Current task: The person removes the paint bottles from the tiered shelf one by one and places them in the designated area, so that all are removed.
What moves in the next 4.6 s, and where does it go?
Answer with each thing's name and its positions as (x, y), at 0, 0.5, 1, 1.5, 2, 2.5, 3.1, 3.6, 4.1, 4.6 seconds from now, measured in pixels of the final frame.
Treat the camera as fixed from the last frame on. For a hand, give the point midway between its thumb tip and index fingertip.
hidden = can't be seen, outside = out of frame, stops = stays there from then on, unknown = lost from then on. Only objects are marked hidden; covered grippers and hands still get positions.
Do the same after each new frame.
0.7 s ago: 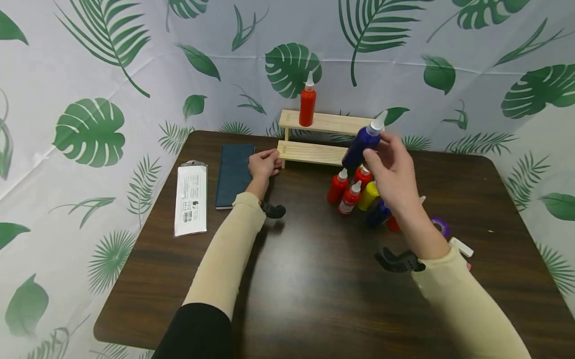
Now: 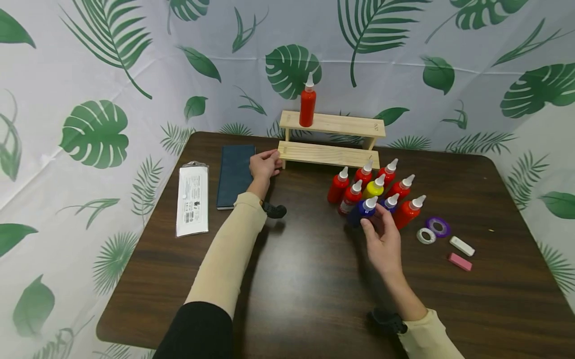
orange-red paint bottle: (307, 106) (307, 106) (307, 106) (307, 106) (307, 106) (307, 106) (309, 107) (333, 113) (349, 190) (332, 212)
right hand: (369, 211) (369, 215) (370, 214) (381, 190) (333, 116) (319, 96) (314, 98) (340, 103) (357, 184) (340, 209)

